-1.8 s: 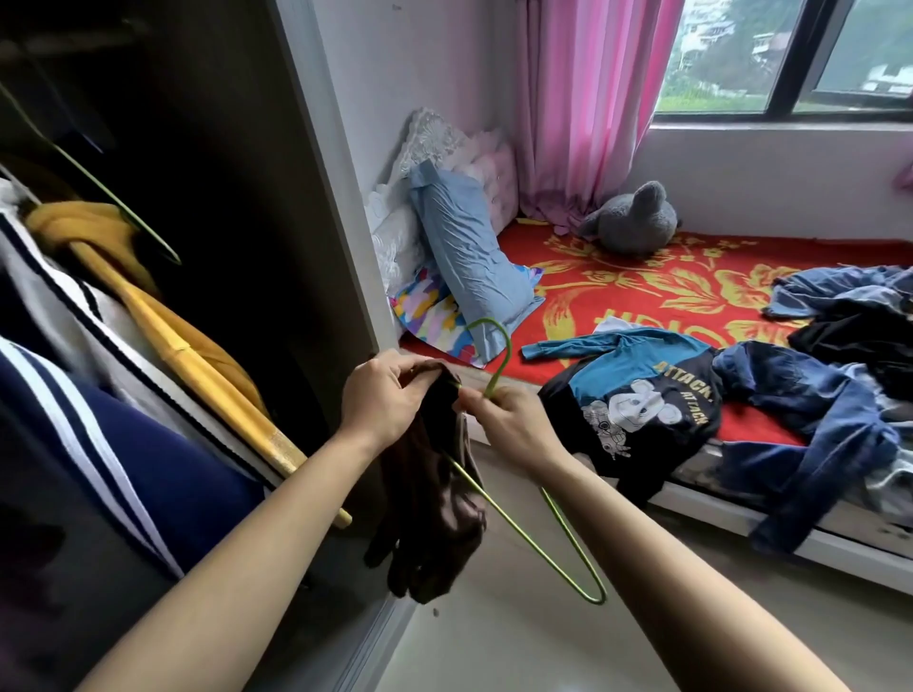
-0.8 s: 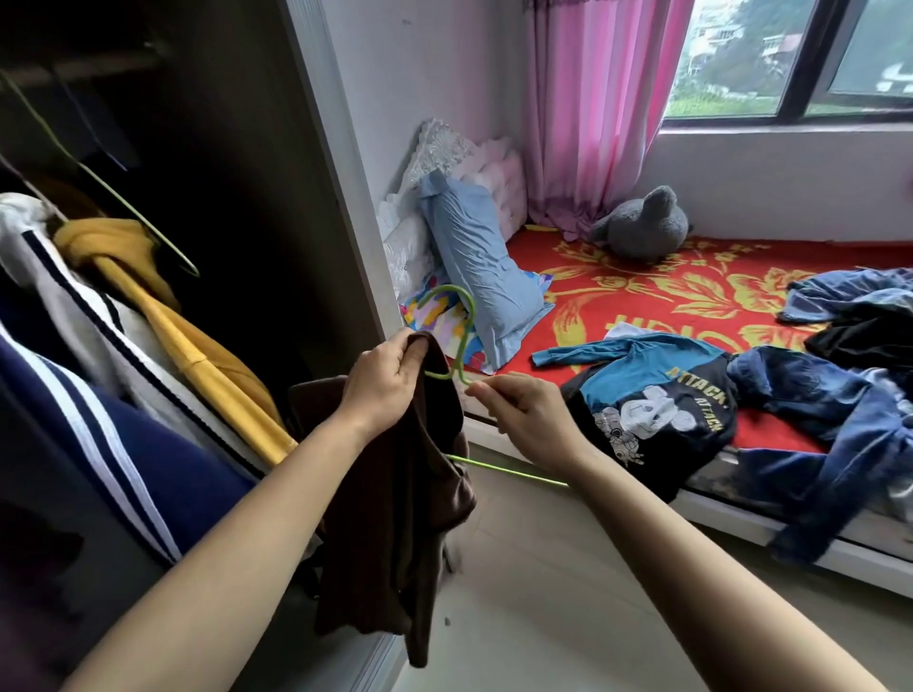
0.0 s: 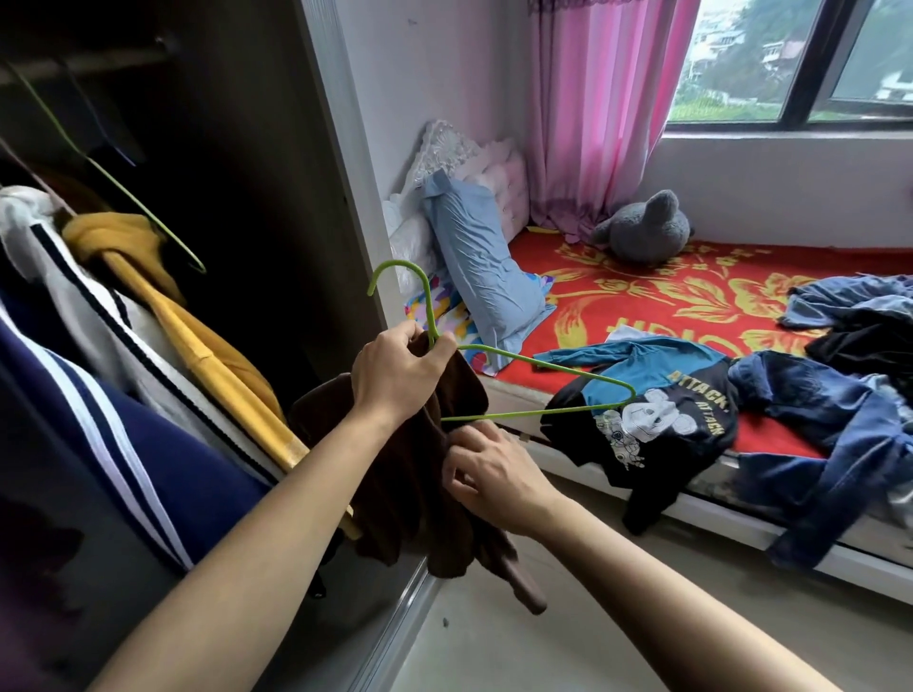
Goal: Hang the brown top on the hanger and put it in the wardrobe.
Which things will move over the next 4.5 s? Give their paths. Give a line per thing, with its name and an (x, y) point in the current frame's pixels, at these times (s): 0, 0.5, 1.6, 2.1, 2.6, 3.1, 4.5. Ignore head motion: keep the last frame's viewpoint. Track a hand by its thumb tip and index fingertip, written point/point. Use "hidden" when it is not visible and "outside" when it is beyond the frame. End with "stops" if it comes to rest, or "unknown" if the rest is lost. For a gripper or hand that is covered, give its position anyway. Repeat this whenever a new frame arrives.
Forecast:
brown long-sleeved top: (421, 478) (417, 480) (468, 468) (474, 443) (449, 414) (385, 378) (319, 269)
green wire hanger: (449, 368) (390, 360) (478, 376) (437, 311) (432, 274) (334, 186) (225, 119)
left hand: (450, 330)/(420, 362) (392, 334)/(371, 358) (425, 351)/(432, 345) (400, 347)/(400, 341) (365, 320)/(366, 297) (281, 247)/(281, 233) (187, 190)/(170, 177)
right hand: (448, 476)/(449, 471) (517, 468)/(523, 445) (519, 383)/(522, 382) (492, 310)/(491, 311) (493, 276)/(499, 282) (387, 173)/(398, 175) (278, 135)/(278, 126)

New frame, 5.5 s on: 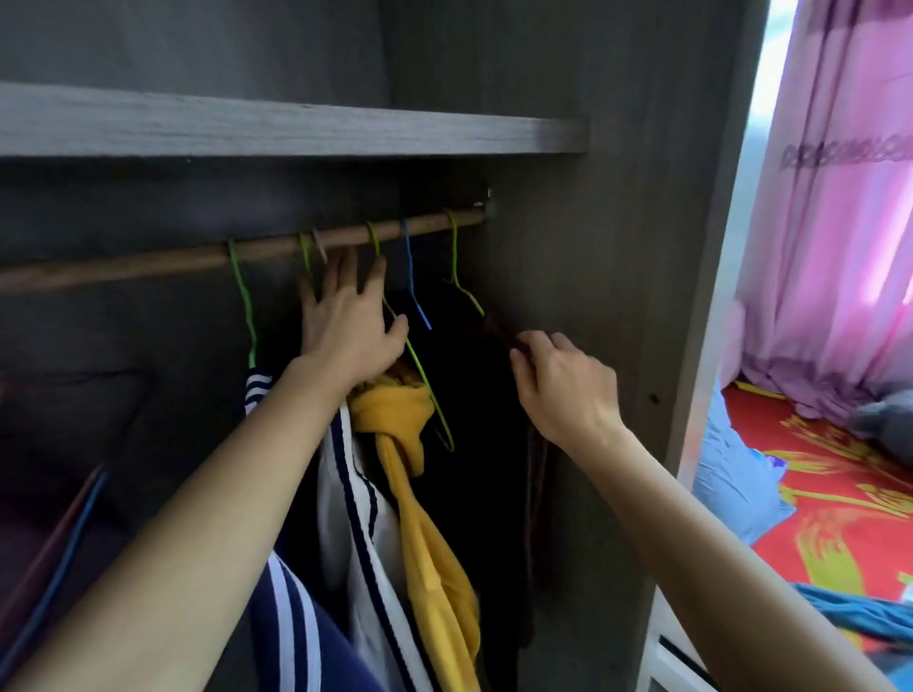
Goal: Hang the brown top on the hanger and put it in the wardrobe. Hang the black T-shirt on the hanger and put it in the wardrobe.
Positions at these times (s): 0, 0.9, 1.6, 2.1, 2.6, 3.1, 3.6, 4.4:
black and teal printed shirt: (863, 616) (863, 616) (863, 616) (863, 616) (863, 616) outside outside outside
left hand: (403, 312)/(377, 253) outside outside outside outside outside outside outside
right hand: (517, 348)/(524, 333) outside outside outside outside outside outside outside

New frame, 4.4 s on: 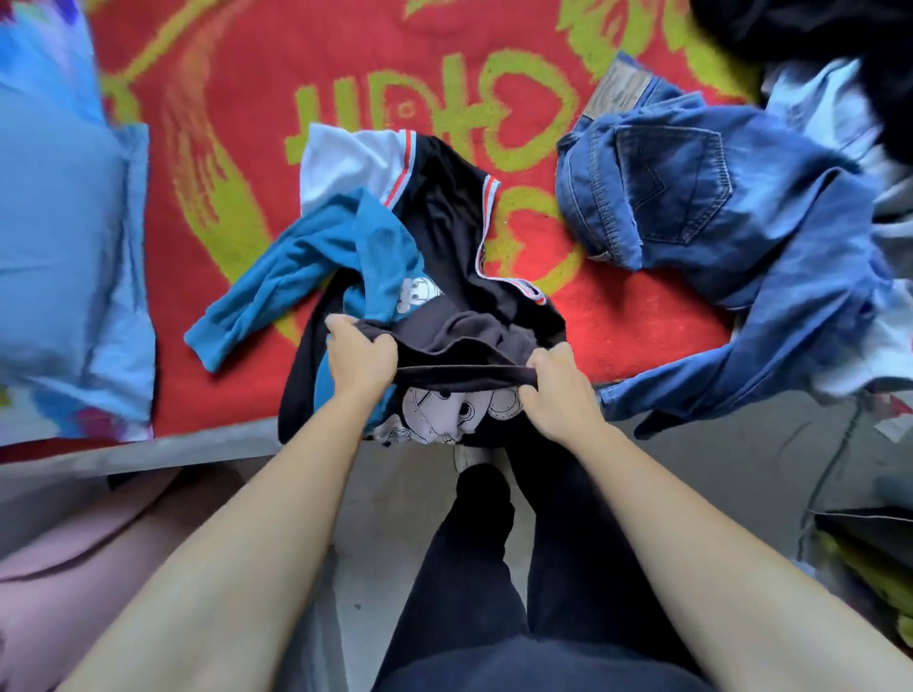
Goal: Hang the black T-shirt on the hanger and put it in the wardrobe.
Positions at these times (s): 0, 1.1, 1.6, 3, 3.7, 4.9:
black and teal printed shirt: (421, 350) outside outside outside outside outside

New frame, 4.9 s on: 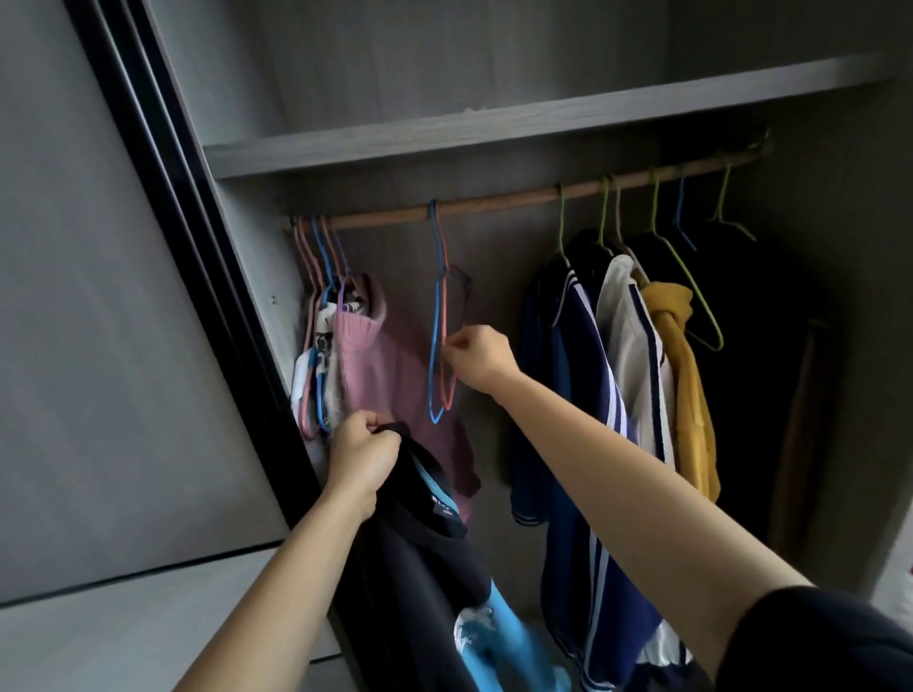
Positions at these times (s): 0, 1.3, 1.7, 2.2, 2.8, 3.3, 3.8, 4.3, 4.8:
black and teal printed shirt: (435, 585) (446, 579) (429, 577) (454, 585) (474, 667) outside outside outside outside
pink wire hanger: (448, 321) (435, 317) (437, 314) (569, 316) (627, 551) outside (734, 687) (738, 644) (674, 597)
left hand: (397, 430)/(396, 425) (403, 450)/(410, 431) (389, 446)/(391, 432) (415, 463)/(424, 440) (470, 513)/(474, 490) (526, 547)/(521, 538) (580, 549)/(606, 531) (620, 545)/(615, 526) (589, 529)/(585, 516)
right hand: (447, 348)/(443, 358) (397, 338)/(416, 364) (423, 340)/(421, 353) (555, 364)/(552, 367) (610, 511)/(599, 523) outside (716, 640)/(703, 669) (754, 629)/(722, 617) (805, 648)/(795, 683)

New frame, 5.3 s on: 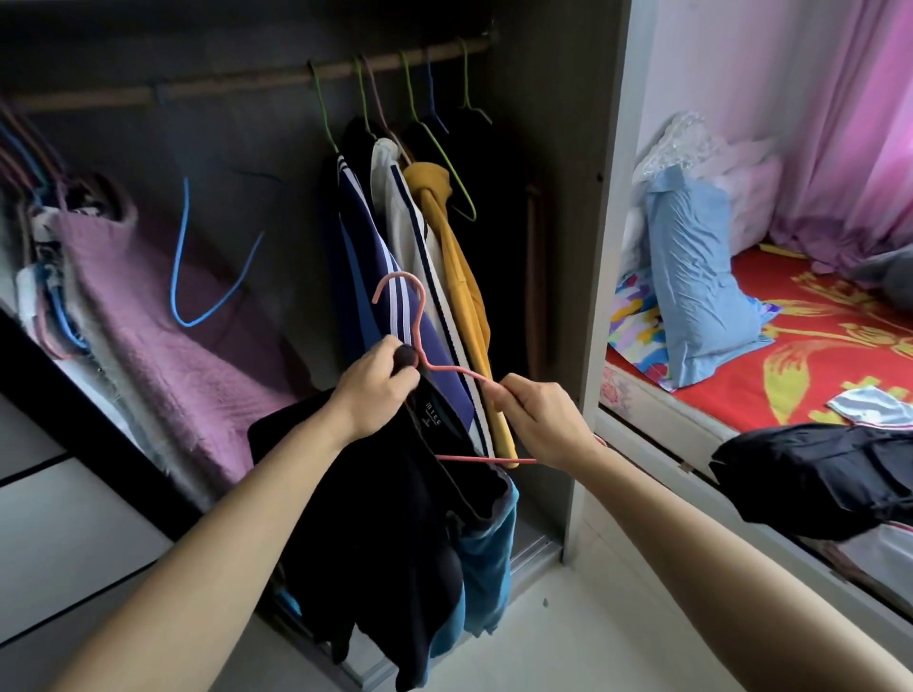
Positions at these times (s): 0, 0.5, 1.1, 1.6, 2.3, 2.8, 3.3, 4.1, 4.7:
black and teal printed shirt: (392, 521) (393, 491) (405, 478) (446, 473) (448, 470) (461, 472) (448, 446) (415, 460) (348, 446)
pink wire hanger: (435, 388) (407, 343) (370, 328) (399, 326) (424, 339) (414, 326) (431, 296) (406, 266) (346, 258)
left hand: (414, 367)/(409, 371) (383, 300)/(381, 328) (349, 297)/(343, 338) (412, 308)/(398, 344) (387, 238)/(419, 278) (375, 230)/(394, 261) (414, 177)/(441, 213) (350, 294)/(342, 319) (309, 282)/(318, 304)
right hand: (488, 384)/(500, 408) (462, 456)/(463, 426) (526, 413)/(536, 413) (474, 331)/(486, 326) (472, 345)/(485, 344) (475, 359)/(471, 304) (472, 332)/(484, 309) (451, 266)/(457, 276) (380, 283)/(372, 309)

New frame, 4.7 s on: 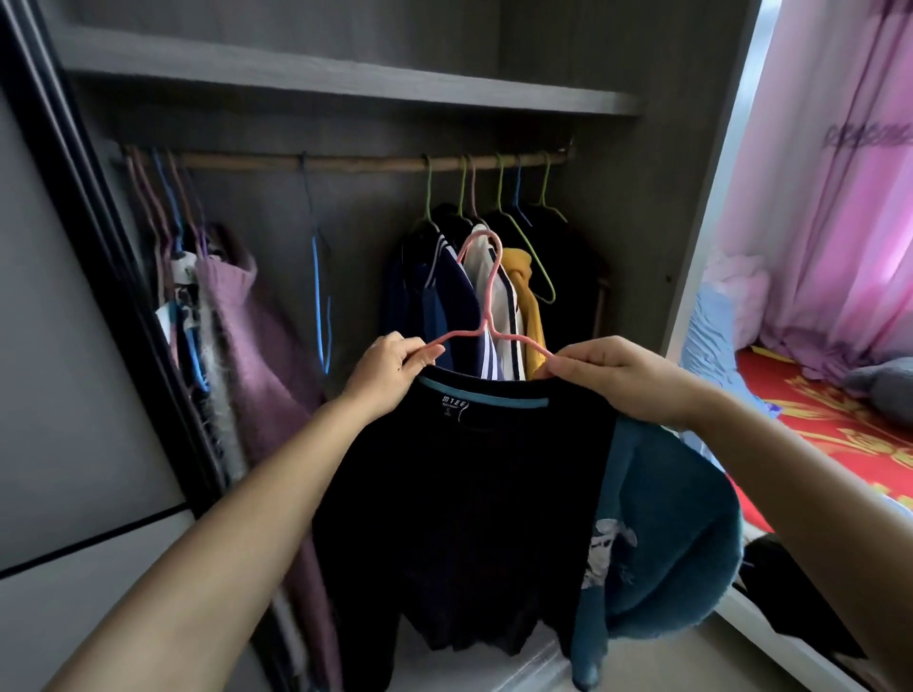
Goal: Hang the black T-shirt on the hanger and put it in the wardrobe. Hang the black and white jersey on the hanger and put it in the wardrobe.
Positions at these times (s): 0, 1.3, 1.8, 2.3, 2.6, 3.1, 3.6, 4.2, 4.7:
black and teal printed shirt: (499, 521) (425, 354) (438, 373) (454, 380) (454, 380) hidden hidden hidden hidden
pink wire hanger: (486, 330) (408, 225) (410, 223) (410, 223) hidden hidden hidden hidden hidden
left hand: (438, 348)/(429, 368) (335, 216)/(301, 151) (389, 253)/(364, 216) (542, 398)/(519, 362) (798, 443)/(765, 392) outside outside (893, 590)/(888, 580) (883, 597)/(881, 586)
right hand: (550, 358)/(532, 382) (411, 242)/(417, 261) (472, 329)/(482, 344) (648, 437)/(664, 400) outside outside outside outside outside

